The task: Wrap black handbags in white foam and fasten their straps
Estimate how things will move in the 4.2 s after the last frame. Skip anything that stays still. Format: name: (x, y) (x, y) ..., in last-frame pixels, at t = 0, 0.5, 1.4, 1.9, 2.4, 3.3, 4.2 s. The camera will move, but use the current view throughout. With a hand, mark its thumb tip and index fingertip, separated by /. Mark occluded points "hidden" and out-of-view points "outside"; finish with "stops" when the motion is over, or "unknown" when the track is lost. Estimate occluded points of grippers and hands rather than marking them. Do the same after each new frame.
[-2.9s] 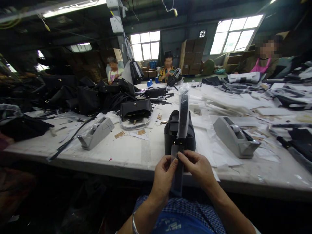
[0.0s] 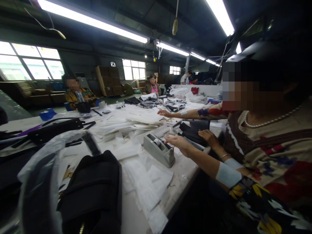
black handbag with wrapped handle: hidden hidden (79, 222) (73, 233) (74, 226) (72, 230) (70, 222)
right hand: (165, 138)/(164, 144) (174, 156)/(174, 160) outside outside outside outside outside

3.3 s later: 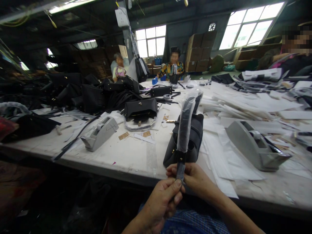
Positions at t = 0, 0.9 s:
right hand: (172, 171)/(168, 174) (170, 173)/(173, 159)

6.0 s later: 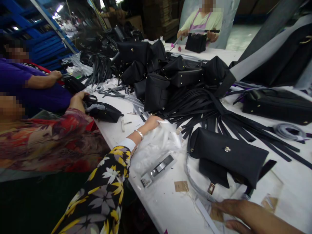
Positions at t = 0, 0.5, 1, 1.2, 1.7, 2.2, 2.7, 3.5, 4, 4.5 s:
bunch of white foam sleeves: (158, 140) (139, 114) (135, 127) (136, 130) (135, 135) (136, 134) (133, 134) (138, 135) (142, 135) (145, 132)
left hand: (163, 121)/(162, 119) (139, 99)/(138, 102) (134, 112)/(137, 110) (133, 117)/(137, 114) (131, 122)/(137, 119) (129, 124)/(134, 121) (130, 123)/(135, 121) (130, 125)/(134, 122) (130, 122)/(135, 119) (137, 116)/(143, 110)
right hand: (223, 215)/(209, 205) (179, 154)/(172, 152) (164, 135)/(165, 136) (160, 125)/(160, 122) (158, 143)/(154, 139) (155, 134)/(149, 127) (152, 156)/(144, 147) (150, 132)/(149, 131) (161, 136)/(154, 136) (167, 142)/(164, 139)

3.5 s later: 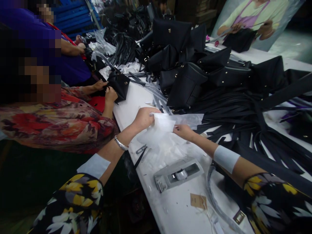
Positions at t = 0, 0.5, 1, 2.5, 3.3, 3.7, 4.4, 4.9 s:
bunch of white foam sleeves: (160, 130) (162, 131) (169, 129) (168, 134) (171, 139) (166, 136) (169, 134) (168, 132)
left hand: (156, 117)/(162, 114) (157, 114)/(163, 111) (166, 109)/(174, 103) (161, 126)/(161, 121) (160, 142)/(164, 126) (182, 154)/(185, 144) (183, 153)/(180, 151) (186, 150)/(183, 147)
right hand: (171, 130)/(170, 128) (181, 137)/(173, 135) (190, 146)/(186, 142) (177, 117)/(171, 113) (189, 136)/(179, 126) (193, 157)/(190, 146) (196, 148)/(194, 148) (201, 167)/(194, 159)

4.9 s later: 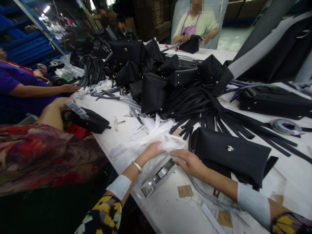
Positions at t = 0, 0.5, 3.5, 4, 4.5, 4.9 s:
bunch of white foam sleeves: (149, 136) (160, 147) outside stops
translucent strap sleeve: hidden hidden hidden (140, 198) outside outside
left hand: (165, 148)/(163, 146) (162, 139)/(158, 142) (135, 141)/(133, 137) (145, 198)/(145, 190) outside outside
right hand: (174, 160)/(169, 154) (188, 177)/(178, 167) unknown

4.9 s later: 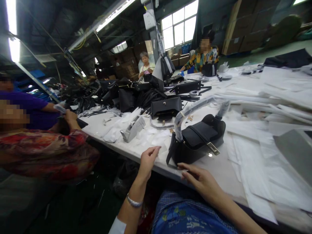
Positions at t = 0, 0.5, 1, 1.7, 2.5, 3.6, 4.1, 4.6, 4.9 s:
black handbag with wrapped handle: (197, 140) (197, 140) (198, 140) (201, 138) stops
translucent strap sleeve: (157, 150) (170, 171) (174, 160) (189, 183) (170, 182) (173, 179) (172, 178) (171, 180) (176, 183)
left hand: (160, 148)/(161, 147) (170, 170)/(172, 167) (173, 159)/(175, 159) (193, 173)/(196, 176) (173, 178)/(172, 177) (175, 180)/(172, 178) (175, 180)/(173, 178) (176, 176)/(174, 174) (180, 168)/(180, 167)
right hand: (182, 171)/(177, 165) (176, 165)/(173, 165) (195, 156)/(193, 163) (198, 165)/(193, 163) (185, 165)/(189, 174) (184, 161)/(185, 166) (183, 160)/(184, 166) (183, 161)/(185, 169) (187, 160)/(186, 160)

